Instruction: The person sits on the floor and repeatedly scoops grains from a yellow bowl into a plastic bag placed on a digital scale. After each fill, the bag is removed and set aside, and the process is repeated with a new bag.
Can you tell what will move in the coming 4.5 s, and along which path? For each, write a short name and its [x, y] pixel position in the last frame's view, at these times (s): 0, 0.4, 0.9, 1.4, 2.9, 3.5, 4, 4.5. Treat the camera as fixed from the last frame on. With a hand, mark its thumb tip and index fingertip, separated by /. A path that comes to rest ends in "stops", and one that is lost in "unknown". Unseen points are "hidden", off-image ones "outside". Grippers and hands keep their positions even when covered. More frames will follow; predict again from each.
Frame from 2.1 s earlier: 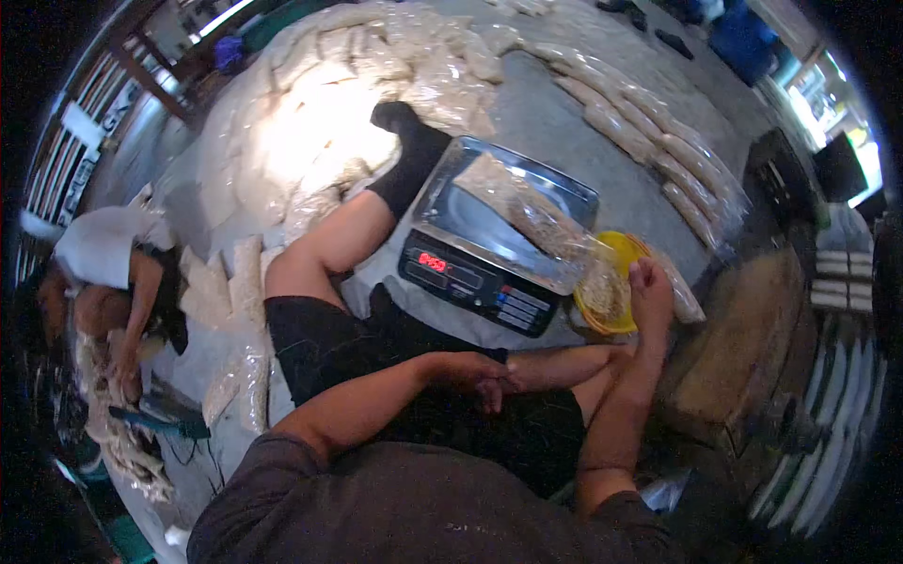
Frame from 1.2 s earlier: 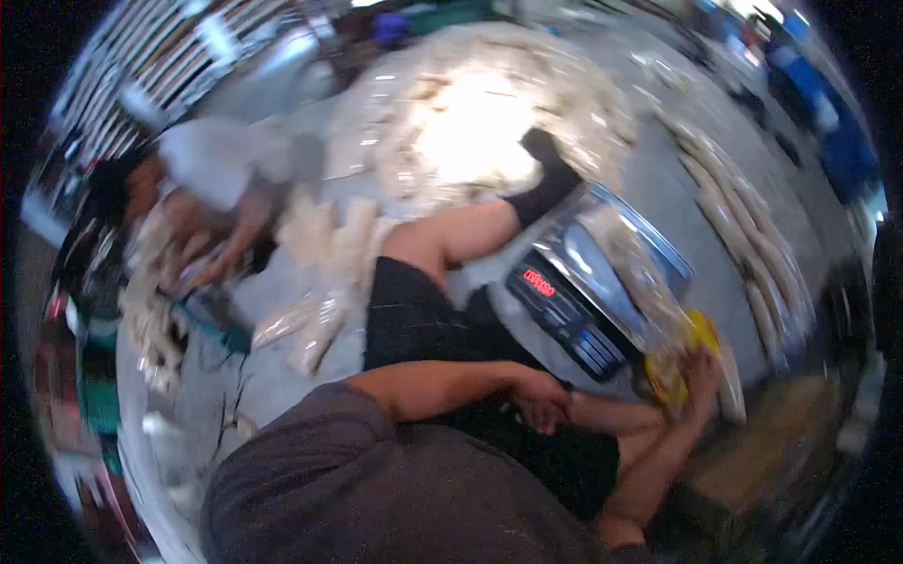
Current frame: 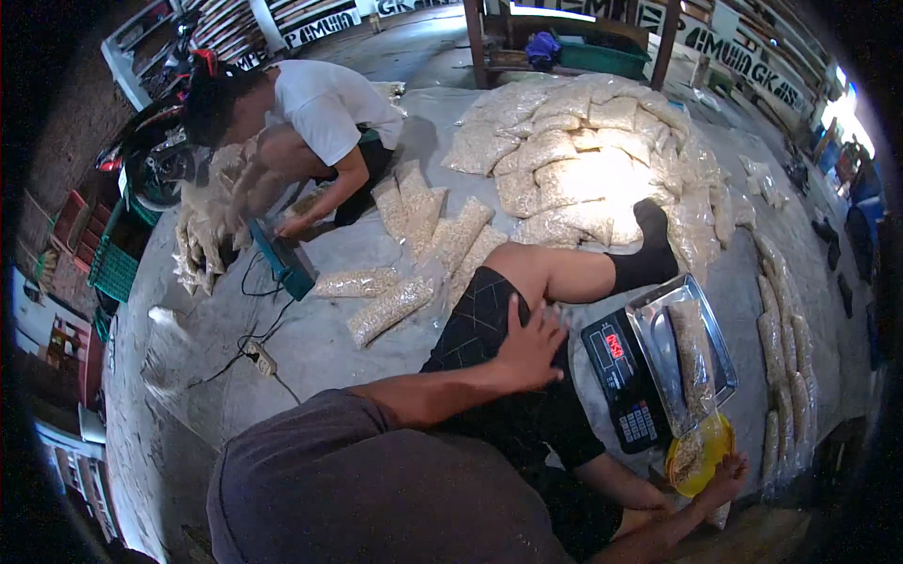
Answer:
clear plastic bag of grains: [693, 360] [693, 360] [692, 349] [694, 327] hidden [467, 236] hidden hidden
clear plastic bag of grains: [779, 346] [779, 346] [779, 346] hidden [782, 354] [786, 384] [759, 382] [698, 363]
left hand: [559, 370]/[565, 319] [565, 477]/[589, 437] [701, 426]/[724, 408] [725, 308]/[733, 291] [653, 279]/[631, 254] [652, 283]/[629, 271] [642, 278]/[633, 257] [665, 361]/[681, 315]
right hand: [740, 455]/[739, 454] [739, 453]/[735, 451] [732, 452]/[727, 449] [737, 458]/[734, 451] [782, 406]/[787, 407] [780, 390]/[777, 394] [817, 399]/[808, 404] [749, 461]/[738, 461]

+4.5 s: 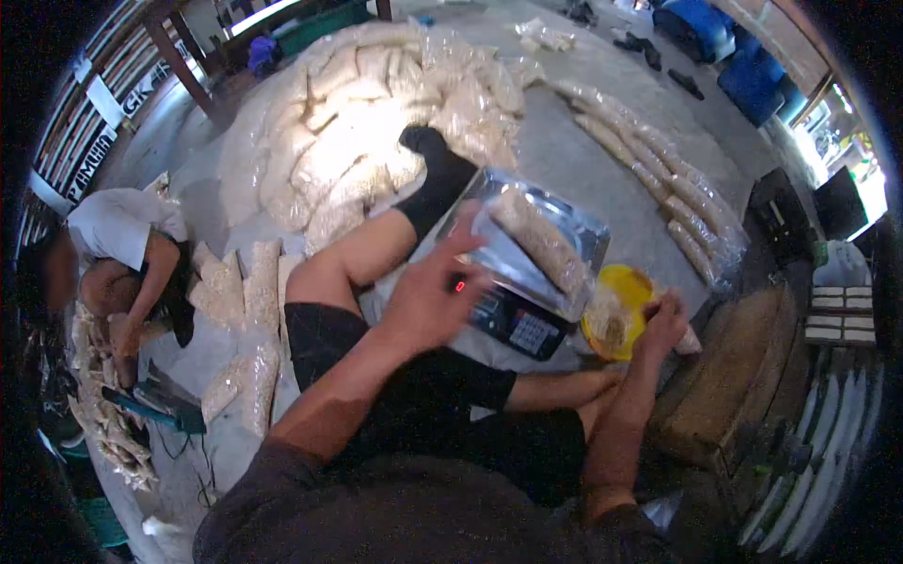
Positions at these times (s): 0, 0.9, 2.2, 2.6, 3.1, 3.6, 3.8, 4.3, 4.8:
clear plastic bag of grains: [540, 243] [547, 241] [547, 241] [529, 231] [311, 294] hidden hidden hidden hidden
left hand: [483, 280]/[468, 225] [545, 374]/[545, 370] [597, 371]/[602, 351] [590, 291]/[596, 279] [197, 228]/[209, 220] [291, 294]/[276, 284] [377, 243]/[352, 226] [473, 174]/[431, 174] [460, 174]/[418, 174]
right hand: [671, 288]/[659, 294] [608, 311]/[604, 307] [627, 300]/[626, 299] [636, 300]/[630, 294] [637, 294]/[634, 287] [699, 307]/[698, 297] [627, 308]/[635, 307] [643, 205]/[646, 205] [642, 175]/[639, 175]

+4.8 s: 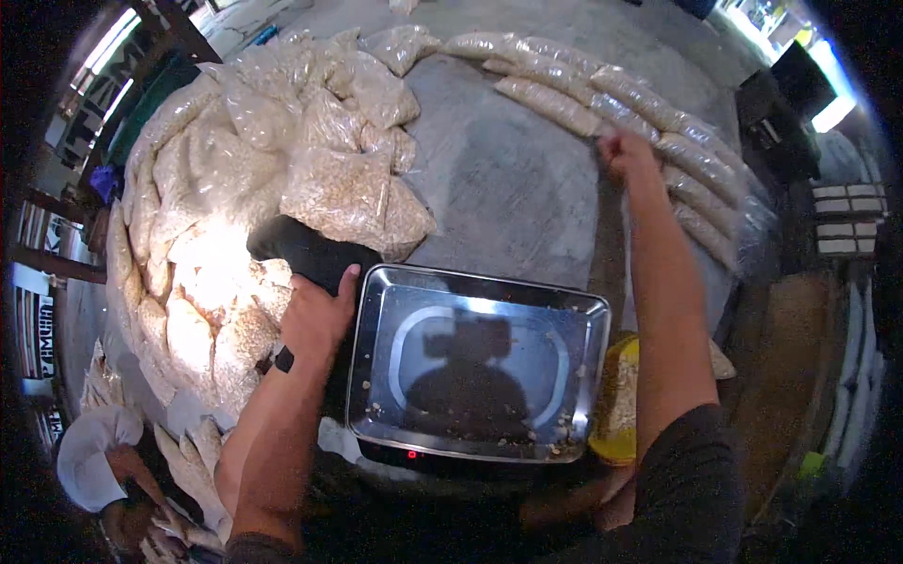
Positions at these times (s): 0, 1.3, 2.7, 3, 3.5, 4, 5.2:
clear plastic bag of grains: [550, 106] [489, 389] [496, 354] [496, 354] [496, 354] [496, 354] [403, 424]
left hand: [359, 268]/[308, 286] outside [539, 511]/[555, 482] [529, 505]/[549, 479] [562, 507]/[559, 496] [624, 526]/[619, 502] [303, 471]/[311, 451]
right hand: [618, 135]/[614, 136] [612, 385]/[606, 391] [669, 367]/[663, 361] [659, 355]/[654, 343] [666, 351]/[662, 340] [634, 388]/[634, 374] [646, 325]/[641, 307]

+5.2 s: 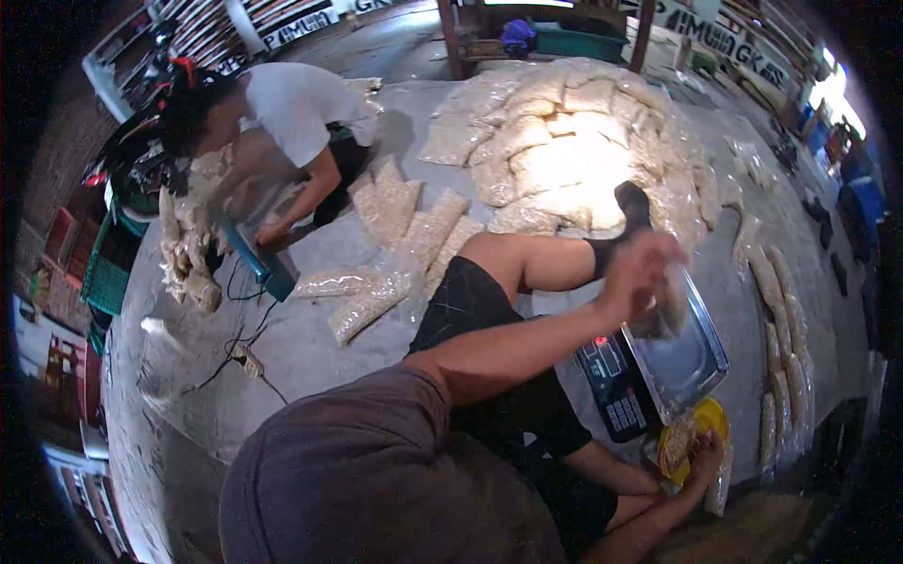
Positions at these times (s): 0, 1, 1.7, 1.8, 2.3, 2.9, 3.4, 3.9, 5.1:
clear plastic bag of grains: hidden hidden [764, 265] [778, 257] [754, 356] [676, 349] [676, 349] [676, 349] [681, 341]
left hand: [662, 254]/[673, 253] [599, 267]/[583, 239] [616, 261]/[598, 238] [619, 263]/[599, 241] [607, 265]/[600, 238] [542, 369]/[543, 320] [550, 421]/[559, 380] [629, 498]/[645, 478] [689, 425]/[694, 421]
right hand: [707, 435]/[711, 427] [761, 345]/[749, 366] [777, 264]/[777, 269] [818, 260]/[810, 265] [829, 338]/[813, 346] [737, 436]/[728, 440] [689, 441]/[694, 443] [679, 445]/[684, 442] [658, 429]/[665, 421]

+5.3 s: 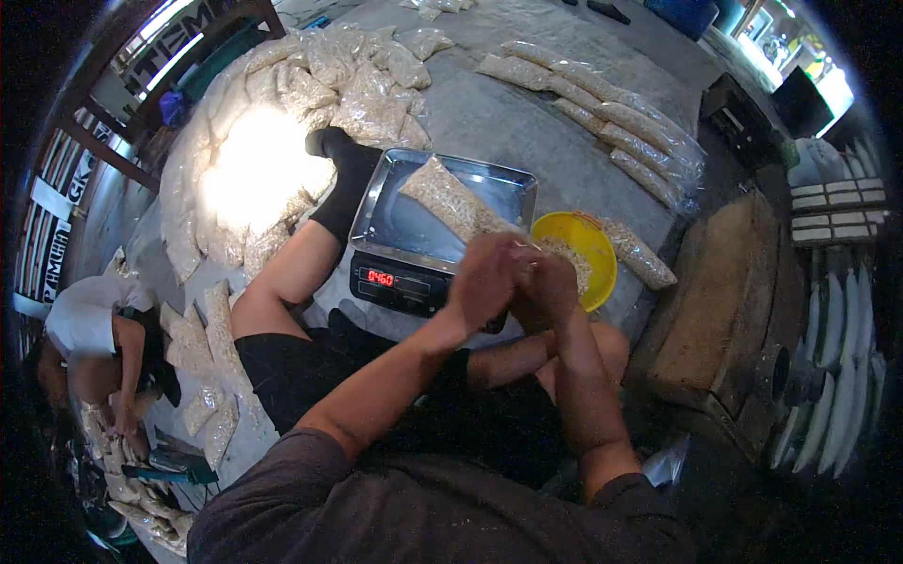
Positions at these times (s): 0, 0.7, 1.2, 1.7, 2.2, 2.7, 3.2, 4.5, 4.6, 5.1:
clear plastic bag of grains: [456, 203] [462, 205] [459, 208] [462, 208] [462, 208] [449, 198] [205, 321] hidden hidden hidden
clear plastic bag of grains: [636, 124] [636, 124] [636, 124] [636, 124] [636, 124] hidden hidden [642, 121] [626, 107] [471, 172]
left hand: [510, 255]/[513, 241] [474, 233]/[480, 218] [489, 333]/[498, 315] [491, 386]/[504, 361] [490, 382]/[500, 362] [520, 243]/[524, 227] [116, 304]/[115, 295] [316, 222]/[294, 225] [317, 222]/[294, 228] [327, 228]/[304, 230]
right hand: [515, 272]/[517, 259] [513, 256]/[521, 255] [578, 234]/[578, 249] [582, 241]/[587, 249] [587, 234]/[589, 242] [571, 241]/[579, 240] [584, 243]/[585, 238] [691, 128]/[686, 132] [692, 116]/[687, 121] [579, 121]/[576, 128]

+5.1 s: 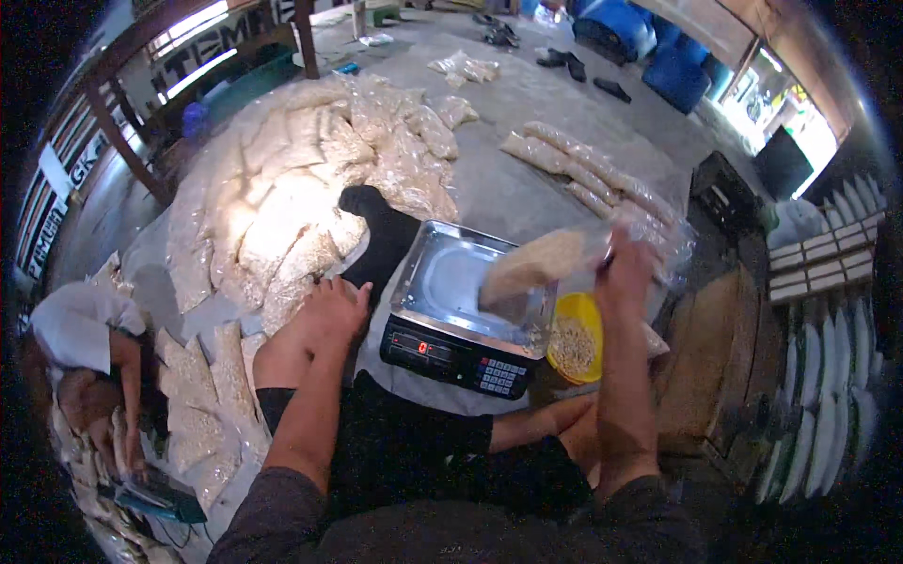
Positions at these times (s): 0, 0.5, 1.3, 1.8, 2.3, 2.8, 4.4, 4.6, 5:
clear plastic bag of grains: [536, 264] [497, 289] [497, 289] [497, 289] [497, 289] [475, 279] [230, 367] stops
clear plastic bag of grains: hidden hidden hidden hidden hidden hidden hidden [655, 237] [577, 266]
left hand: [362, 287]/[334, 285] [355, 321]/[326, 288] [596, 392]/[599, 369] [545, 440]/[551, 424] [602, 388]/[617, 363] [459, 275]/[457, 264] [340, 285]/[318, 299] [351, 284]/[330, 293] [348, 290]/[327, 294]
right hand: [618, 224]/[613, 229] [637, 311]/[629, 304] [588, 335]/[595, 322] [581, 333]/[587, 319] [598, 327]/[597, 312] [598, 315]/[591, 309] [628, 220]/[627, 222] [609, 221]/[607, 222] [561, 228]/[557, 228]

